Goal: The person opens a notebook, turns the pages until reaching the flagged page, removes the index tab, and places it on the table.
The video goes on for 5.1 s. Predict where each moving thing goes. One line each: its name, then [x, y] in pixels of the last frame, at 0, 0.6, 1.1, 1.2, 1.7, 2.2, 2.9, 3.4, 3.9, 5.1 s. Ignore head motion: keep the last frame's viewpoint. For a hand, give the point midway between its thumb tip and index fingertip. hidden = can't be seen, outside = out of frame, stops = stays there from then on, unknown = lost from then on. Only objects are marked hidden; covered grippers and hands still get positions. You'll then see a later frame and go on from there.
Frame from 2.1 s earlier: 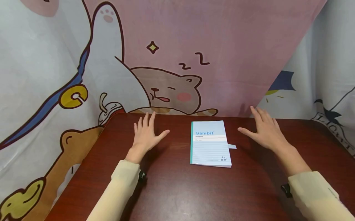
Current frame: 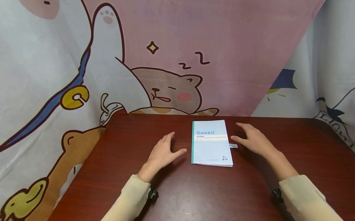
left hand: [183, 141] [191, 147] [197, 153] [198, 154] [200, 157] [198, 158] unknown
right hand: [239, 131] [234, 133] [232, 134] [232, 134] [230, 136] [229, 136] [230, 129] [231, 126] [229, 124] [222, 119]

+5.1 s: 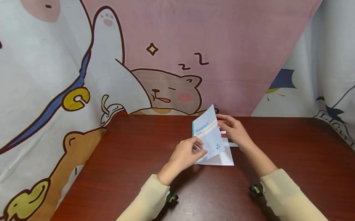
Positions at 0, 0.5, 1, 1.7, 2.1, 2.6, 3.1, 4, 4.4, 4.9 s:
light blue Gambit notebook: [210, 139] [209, 139] [209, 139] [209, 142] [205, 141] [201, 141] [196, 140] stops
left hand: [209, 150] [212, 151] [211, 151] [198, 143] [189, 140] [180, 142] [170, 142] [164, 148] [164, 150] [162, 151]
right hand: [221, 119] [218, 118] [219, 118] [225, 119] [227, 120] [229, 120] [232, 120] [233, 118] [232, 120] [231, 123]

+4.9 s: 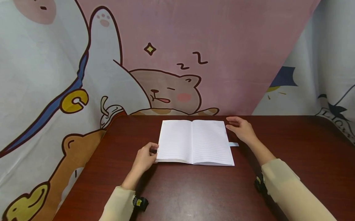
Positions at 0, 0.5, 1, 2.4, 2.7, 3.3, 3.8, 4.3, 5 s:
right hand: [231, 122] [228, 124] [226, 127] [225, 128] [225, 125] [224, 126] [224, 128] [226, 124] [228, 125]

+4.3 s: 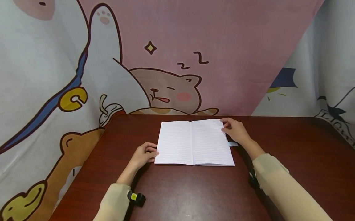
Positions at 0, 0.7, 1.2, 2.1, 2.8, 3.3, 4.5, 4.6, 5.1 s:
right hand: [226, 125] [228, 126] [228, 127] [218, 126] [215, 128] [211, 128] [204, 129] stops

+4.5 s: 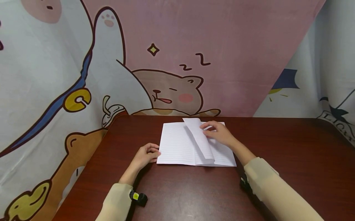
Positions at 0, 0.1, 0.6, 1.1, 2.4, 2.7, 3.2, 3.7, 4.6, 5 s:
right hand: [206, 130] [206, 130] [204, 130] [203, 129] [199, 136] [197, 138] [196, 140] [199, 135] [211, 125] [216, 124]

